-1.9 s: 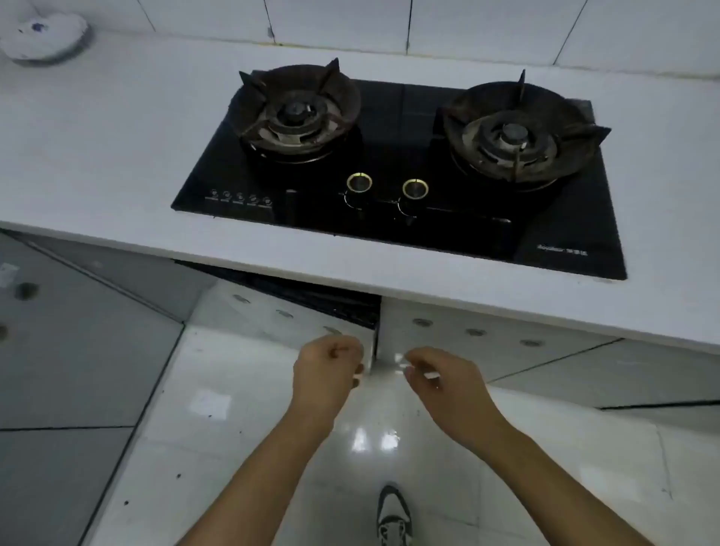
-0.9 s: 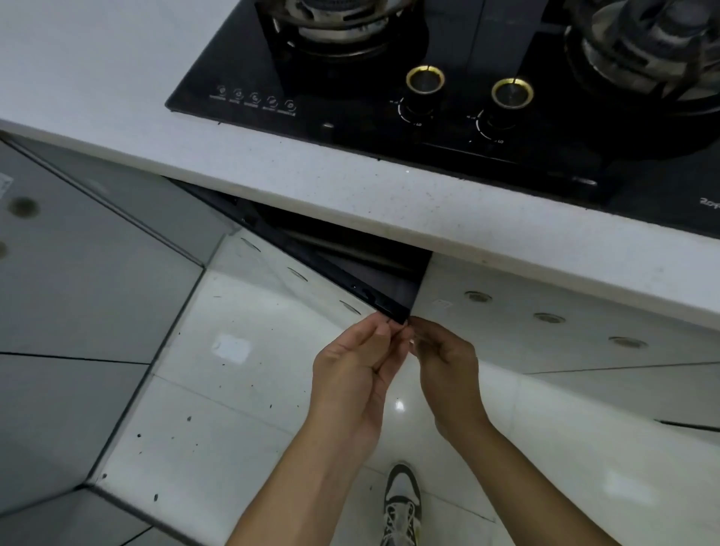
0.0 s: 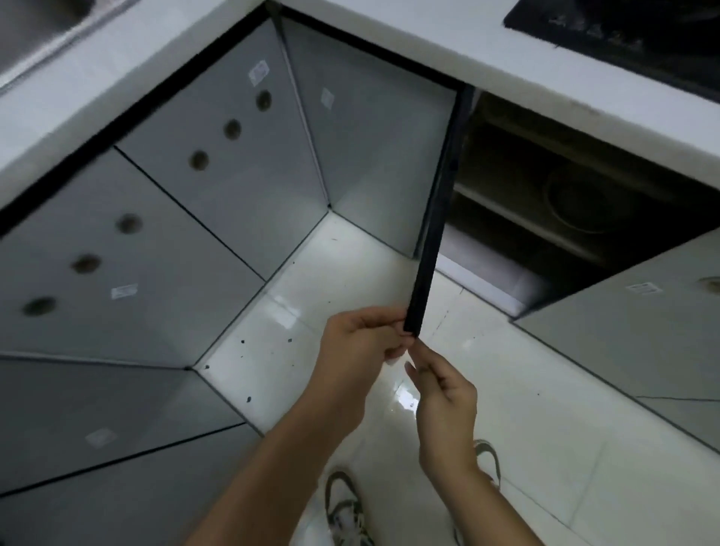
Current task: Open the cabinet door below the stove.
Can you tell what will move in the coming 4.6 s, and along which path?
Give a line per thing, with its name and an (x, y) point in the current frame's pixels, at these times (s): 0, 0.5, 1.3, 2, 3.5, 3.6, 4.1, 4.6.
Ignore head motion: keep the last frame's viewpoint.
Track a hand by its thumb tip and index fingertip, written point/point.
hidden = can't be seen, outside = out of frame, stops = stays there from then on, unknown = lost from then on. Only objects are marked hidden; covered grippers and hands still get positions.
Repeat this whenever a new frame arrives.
grey cabinet door with black frame (left-hinged): (435, 220) (401, 213) (371, 248) stops
grey cabinet door with black frame (right-hinged): (641, 326) (641, 326) (641, 326) (641, 326) outside outside outside outside
left hand: (404, 340)/(429, 316) (270, 263)/(282, 241) (555, 257)/(563, 226) (691, 253)/(714, 229) (700, 388)/(708, 355) (717, 417)/outside outside outside
right hand: (415, 368)/(407, 338) (298, 306)/(302, 274) (663, 288)/(621, 273) outside outside outside outside outside

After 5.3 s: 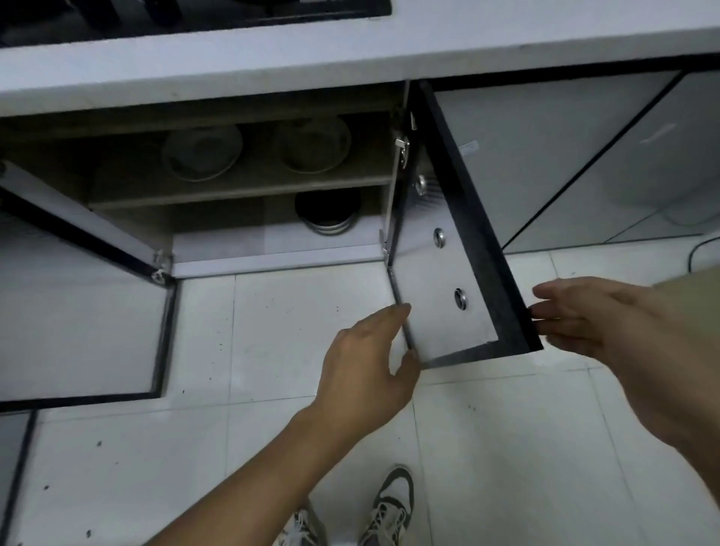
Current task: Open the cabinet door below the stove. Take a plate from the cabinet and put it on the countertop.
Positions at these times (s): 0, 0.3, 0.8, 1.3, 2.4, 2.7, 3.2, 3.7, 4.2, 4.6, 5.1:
white plate with bright blue and orange flowers: (313, 144) (313, 144) (313, 144) (313, 144) (308, 146) (309, 146) (311, 146) (299, 160) (283, 190) (255, 198) (195, 243)
left hand: (413, 355)/(409, 306) (327, 340)/(324, 305) (202, 305)/(205, 286) (238, 232)/(235, 212) (269, 150)/(267, 145) (273, 154)/(271, 148) (276, 153)/(274, 143) (263, 170)/(265, 164) (239, 205)/(236, 202) (199, 220)/(197, 216) (104, 279)/(100, 272)
right hand: (551, 291)/(533, 294) (421, 230)/(410, 222) (259, 278)/(266, 248) (306, 226)/(307, 206) (350, 145)/(345, 148) (350, 153)/(345, 152) (351, 154)/(349, 149) (344, 169)/(341, 163) (331, 196)/(328, 192) (314, 207)/(308, 200) (280, 251)/(275, 242)

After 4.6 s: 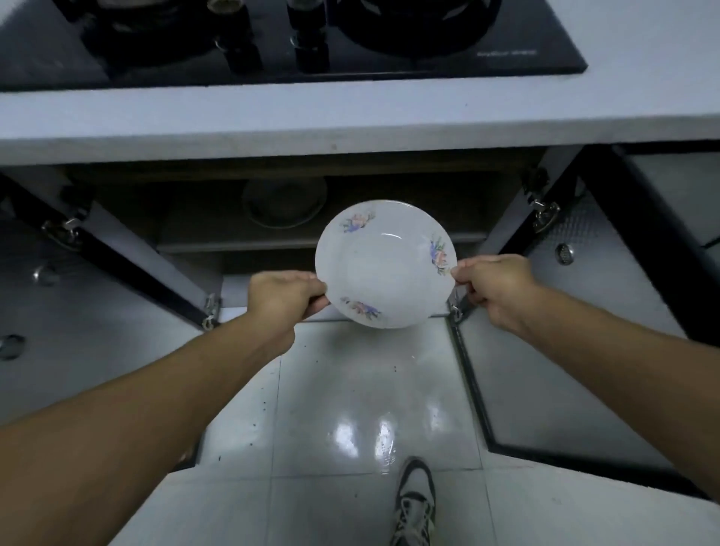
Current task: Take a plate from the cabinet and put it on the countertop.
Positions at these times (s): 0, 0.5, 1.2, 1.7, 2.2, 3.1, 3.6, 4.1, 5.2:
white plate with bright blue and orange flowers: (386, 263) (391, 358) hidden hidden hidden hidden hidden hidden outside
left hand: (327, 287)/(323, 282) (284, 389)/(283, 381) unknown
right hand: (453, 277)/(454, 270) (512, 358)/(515, 349) unknown

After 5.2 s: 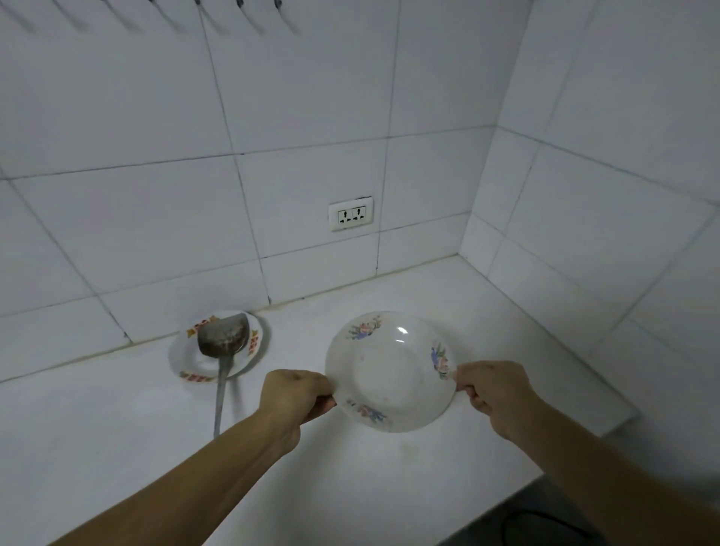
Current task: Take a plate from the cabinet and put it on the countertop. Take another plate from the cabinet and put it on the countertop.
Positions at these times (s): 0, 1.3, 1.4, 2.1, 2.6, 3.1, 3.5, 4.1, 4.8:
white plate with bright blue and orange flowers: (391, 370) (413, 289) stops
left hand: (333, 389)/(333, 388) (387, 294)/(385, 292) (386, 294)/(384, 292) (389, 297)/(386, 297) (388, 287)/(380, 282) (400, 278)/(391, 261) (393, 287)/(380, 267) (360, 387)/(348, 337) outside
right hand: (455, 381)/(454, 379) (447, 291)/(446, 290) (447, 291)/(446, 291) (447, 290)/(446, 288) (455, 282)/(456, 284) (438, 273)/(437, 265) (421, 276)/(418, 259) (372, 380)/(365, 333) outside

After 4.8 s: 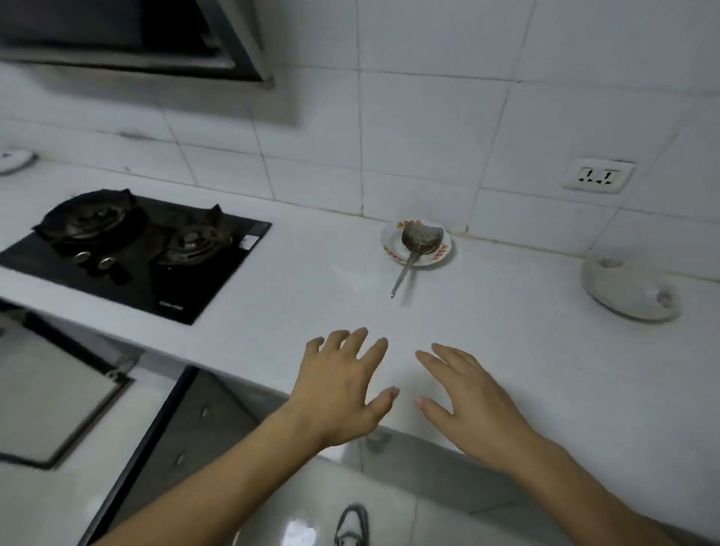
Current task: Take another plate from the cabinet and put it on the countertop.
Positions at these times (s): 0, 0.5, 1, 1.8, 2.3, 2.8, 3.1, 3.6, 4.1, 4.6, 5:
left hand: (395, 387)/(380, 343) outside/(102, 482) outside outside outside outside outside (87, 340)/(95, 329) (124, 309)/(131, 304) (132, 313)/(131, 311) (132, 314)/(129, 312)
right hand: (416, 391)/(416, 342) (133, 545)/(131, 464) outside outside outside outside outside (103, 350)/(119, 339) (161, 321)/(160, 325) (175, 321)/(168, 323) (174, 322)/(167, 325)

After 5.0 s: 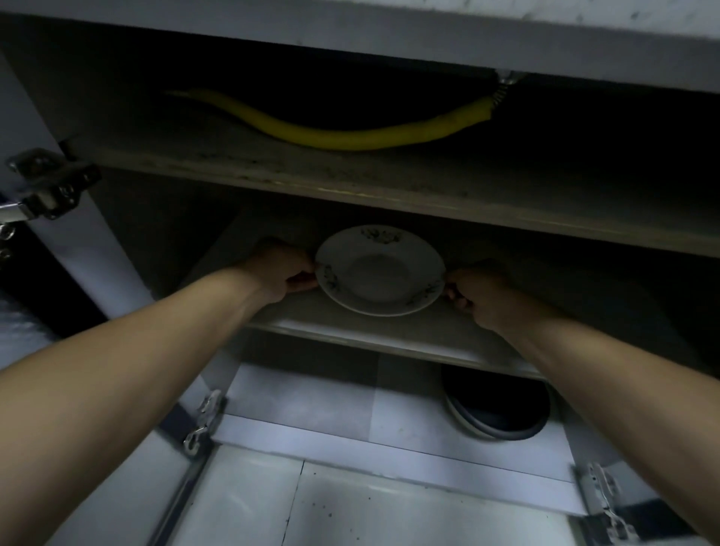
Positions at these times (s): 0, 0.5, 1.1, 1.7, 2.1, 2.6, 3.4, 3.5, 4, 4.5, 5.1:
white plate with pale pink flowers: (379, 270) (368, 292) (331, 349) hidden hidden hidden hidden hidden hidden hidden hidden
left hand: (319, 268)/(321, 258) (288, 300)/(293, 283) (118, 391)/(117, 386) unknown
right hand: (442, 279)/(446, 283) (441, 299)/(455, 304) (510, 337)/(511, 348) unknown

